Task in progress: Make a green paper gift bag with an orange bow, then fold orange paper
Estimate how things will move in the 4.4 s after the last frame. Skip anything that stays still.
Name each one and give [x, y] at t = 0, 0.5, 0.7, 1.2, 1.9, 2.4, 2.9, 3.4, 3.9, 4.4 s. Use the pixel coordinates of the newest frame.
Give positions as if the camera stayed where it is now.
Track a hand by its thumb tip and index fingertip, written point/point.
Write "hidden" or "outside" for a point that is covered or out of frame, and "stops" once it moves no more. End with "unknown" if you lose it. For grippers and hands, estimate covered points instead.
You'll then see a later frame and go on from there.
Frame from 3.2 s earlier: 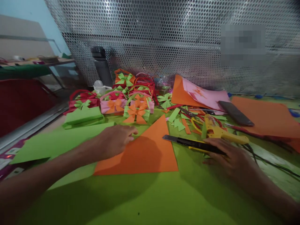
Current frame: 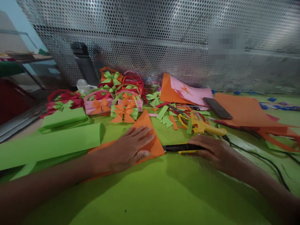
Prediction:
large orange paper sheet: [135, 145] [137, 144] [136, 144] [136, 144] [136, 146] [136, 148] [137, 148] [136, 148] [138, 149] [141, 150]
yellow and black utility knife: [184, 148] [185, 150] [185, 150] [184, 152] [186, 152] [185, 152] [186, 152] [183, 152] [180, 155] [181, 156]
left hand: [149, 154]/[154, 137] [145, 145]/[155, 136] [144, 144]/[155, 136] [145, 144]/[155, 136] [148, 144]/[156, 136] [148, 144]/[156, 135] [148, 145]/[156, 135] [149, 145]/[157, 135] [148, 144]/[156, 134] [154, 145]/[161, 135]
right hand: [197, 149]/[188, 145] [198, 152]/[188, 146] [199, 152]/[188, 147] [199, 154]/[188, 149] [201, 156]/[189, 148] [200, 155]/[188, 148] [202, 155]/[189, 148] [199, 156]/[187, 150] [196, 158]/[183, 150] [196, 157]/[183, 151]

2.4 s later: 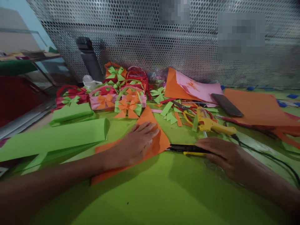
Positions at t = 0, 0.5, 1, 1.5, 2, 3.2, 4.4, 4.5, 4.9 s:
large orange paper sheet: [139, 143] [140, 143] [139, 144] [140, 144] [144, 146] stops
yellow and black utility knife: [189, 149] [191, 149] [187, 150] [184, 154] [186, 156] [182, 156] [161, 174] [158, 176] [142, 188]
left hand: [151, 140]/[160, 131] [151, 141]/[159, 132] [152, 141]/[160, 131] [151, 140]/[159, 131] [157, 141]/[164, 132] [147, 143]/[157, 136] stops
right hand: [206, 154]/[192, 145] [207, 153]/[194, 145] [204, 154]/[192, 147] [201, 156]/[187, 148] [201, 155]/[187, 149] [201, 158]/[189, 151] [188, 170]/[173, 162] [187, 171]/[171, 165] [179, 175]/[162, 170]

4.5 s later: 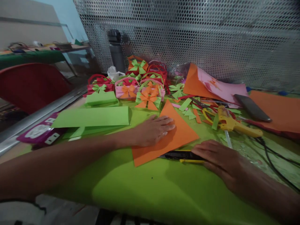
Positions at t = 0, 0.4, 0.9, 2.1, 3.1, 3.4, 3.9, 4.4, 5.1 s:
large orange paper sheet: [164, 134] [164, 136] [164, 135] [157, 137] [165, 134] [165, 134] [165, 134] [171, 128] [166, 135]
yellow and black utility knife: [187, 156] [175, 162] [161, 166] [179, 153] [179, 153] [179, 153] [173, 158] [205, 107] [216, 113]
orange paper strip: hidden hidden hidden [169, 106] [166, 99] [174, 81] [182, 88] stops
left hand: [167, 133]/[175, 128] [166, 134]/[174, 128] [167, 134]/[175, 128] [158, 116]/[160, 118] [146, 99]/[151, 101] [154, 106]/[155, 104] [158, 113]/[160, 113] [162, 128]/[166, 128] [162, 126]/[164, 129]
right hand: [206, 162]/[190, 154] [199, 163]/[182, 156] [190, 165]/[173, 159] [174, 130]/[171, 118] [185, 102]/[183, 99] [188, 89]/[188, 83] [184, 172]/[181, 161] [200, 121]/[197, 110] [191, 124]/[190, 123]

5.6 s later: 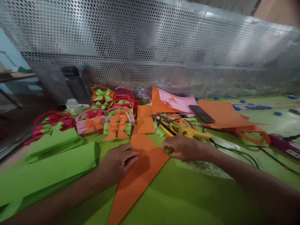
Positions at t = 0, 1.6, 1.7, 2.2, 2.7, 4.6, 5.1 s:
large orange paper sheet: [142, 166] [134, 140] [134, 140] [135, 137] [135, 138] [138, 165] [140, 166]
left hand: [136, 156]/[139, 156] [113, 130]/[117, 131] [113, 130]/[117, 130] [115, 130]/[116, 127] [112, 130]/[115, 130] unknown
right hand: [173, 155]/[165, 153] [163, 135]/[166, 119] [163, 135]/[165, 120] [164, 138]/[162, 126] [170, 140]/[167, 123] [167, 162]/[162, 158] [168, 179]/[158, 158]

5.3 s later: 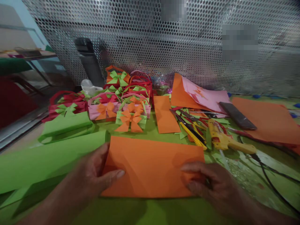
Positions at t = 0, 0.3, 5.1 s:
large orange paper sheet: [154, 167] [157, 189] [159, 180]
left hand: [126, 167]/[128, 144] [133, 191]/[152, 176] [157, 188]/[169, 182]
right hand: [187, 182]/[179, 172] [189, 182]/[175, 175] [203, 179]/[204, 188]

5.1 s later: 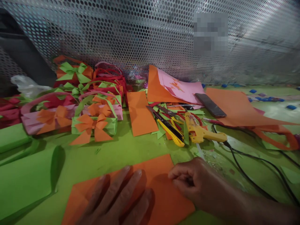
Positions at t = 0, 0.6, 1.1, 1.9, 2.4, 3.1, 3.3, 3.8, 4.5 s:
large orange paper sheet: [134, 197] [127, 200] [125, 201] [126, 205] [132, 209] [125, 215] [121, 218] [116, 200] [115, 206]
left hand: [132, 207]/[147, 194] [132, 210]/[148, 193] [134, 217]/[148, 194] outside/[151, 194] outside/[151, 193] outside/[59, 206] outside/[69, 208] outside/[142, 189] outside/[148, 202]
right hand: [181, 183]/[182, 195] [168, 202]/[154, 182] [168, 200]/[154, 179] [164, 213]/[166, 165] [159, 221]/[140, 192] outside/[141, 194] outside/[142, 192] outside/[137, 183] outside/[149, 191]

